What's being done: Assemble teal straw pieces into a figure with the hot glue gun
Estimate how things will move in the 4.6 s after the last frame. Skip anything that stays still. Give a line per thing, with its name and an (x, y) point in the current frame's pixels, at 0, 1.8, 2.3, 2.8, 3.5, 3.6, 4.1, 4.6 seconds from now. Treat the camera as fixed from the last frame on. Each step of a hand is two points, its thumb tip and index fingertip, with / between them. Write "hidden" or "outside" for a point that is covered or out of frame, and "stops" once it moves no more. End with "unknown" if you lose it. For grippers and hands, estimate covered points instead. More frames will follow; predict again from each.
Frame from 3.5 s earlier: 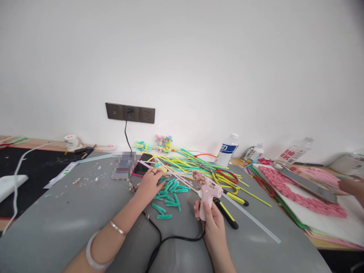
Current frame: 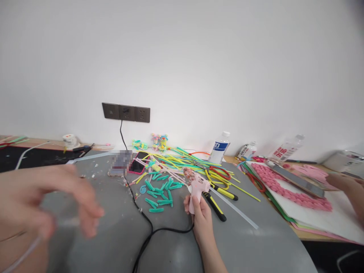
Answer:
left hand: (52, 218)/(73, 202) (141, 184)/(144, 184) (139, 195)/(142, 199) (150, 199)/(161, 203) (147, 200)/(157, 202) (151, 204)/(160, 208) (151, 199)/(157, 206) (159, 215)/(161, 214)

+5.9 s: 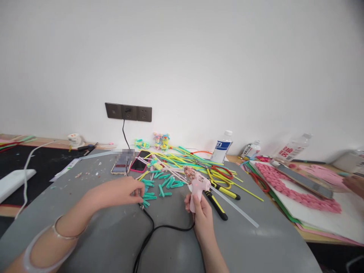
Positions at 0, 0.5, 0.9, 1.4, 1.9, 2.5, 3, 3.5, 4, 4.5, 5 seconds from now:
pink hot glue gun: (198, 185) (197, 186) (197, 185) (197, 186) (197, 185) (188, 170) (183, 170) (183, 171) (186, 172) stops
teal straw piece: hidden hidden hidden hidden hidden (158, 168) (161, 177) (165, 180) stops
right hand: (194, 194)/(187, 200) (194, 195)/(187, 200) (193, 194)/(187, 200) (193, 194)/(186, 200) (194, 194)/(187, 200) (180, 176)/(176, 178) (169, 175)/(170, 181) (166, 178)/(171, 182) (167, 179)/(173, 182) (168, 179)/(174, 183) (170, 179)/(176, 181)

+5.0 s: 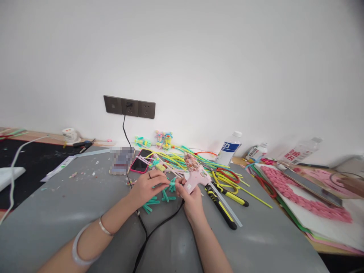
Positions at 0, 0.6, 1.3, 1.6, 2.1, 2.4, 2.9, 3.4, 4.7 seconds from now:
pink hot glue gun: (195, 177) (195, 177) (190, 179) (182, 180) (178, 181) (178, 181) (181, 180) (183, 181) (185, 180)
teal straw piece: (172, 184) (172, 184) (161, 168) (159, 166) (158, 166) (158, 166) stops
left hand: (168, 184)/(170, 185) (167, 183)/(169, 185) (157, 169)/(157, 169) (153, 167)/(155, 168) (154, 168)/(156, 168) (153, 168)/(155, 168) (152, 167)/(154, 167) stops
right hand: (176, 183)/(182, 185) (175, 182)/(180, 184) (190, 180)/(181, 186) (185, 182)/(172, 186) (181, 183)/(170, 190) (182, 183)/(171, 189) (183, 182)/(173, 188) (184, 181)/(174, 189) (186, 180)/(176, 187)

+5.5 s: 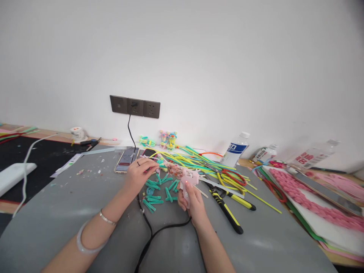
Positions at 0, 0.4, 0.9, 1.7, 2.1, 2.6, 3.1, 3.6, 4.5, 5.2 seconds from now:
pink hot glue gun: (188, 179) (190, 179) (204, 184) (189, 208) (185, 213) stops
teal straw piece: (162, 166) (161, 164) (161, 163) (160, 163) (158, 161) (154, 158) (159, 164) (166, 172) (169, 182) (169, 181)
teal straw piece: hidden hidden hidden hidden hidden hidden (185, 169) (191, 166) (176, 176) (172, 183)
left hand: (157, 166)/(159, 167) (156, 165)/(158, 166) (155, 163)/(156, 164) (155, 163)/(156, 164) (153, 161)/(154, 163) (148, 158)/(150, 160) (156, 164)/(156, 166) (161, 171)/(161, 171) (166, 180)/(166, 182) (167, 181)/(166, 183)
right hand: (187, 181)/(177, 190) (188, 181)/(178, 189) (206, 184)/(196, 188) (196, 219)/(199, 195) (185, 190)/(181, 185) (157, 178)/(154, 178) (180, 172)/(183, 175) (190, 168)/(189, 168) (178, 176)/(180, 180) (174, 182)/(175, 187)

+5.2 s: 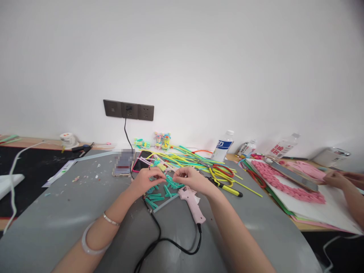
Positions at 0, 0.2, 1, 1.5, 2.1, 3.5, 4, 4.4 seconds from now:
left hand: (167, 179)/(166, 181) (166, 179)/(166, 180) (165, 177)/(165, 178) stops
right hand: (173, 179)/(175, 184) (173, 179)/(174, 183) (172, 180)/(174, 183) (170, 180)/(173, 183) (168, 180)/(172, 182) (166, 180)/(172, 182) (168, 179)/(171, 180) (169, 180)/(167, 171)

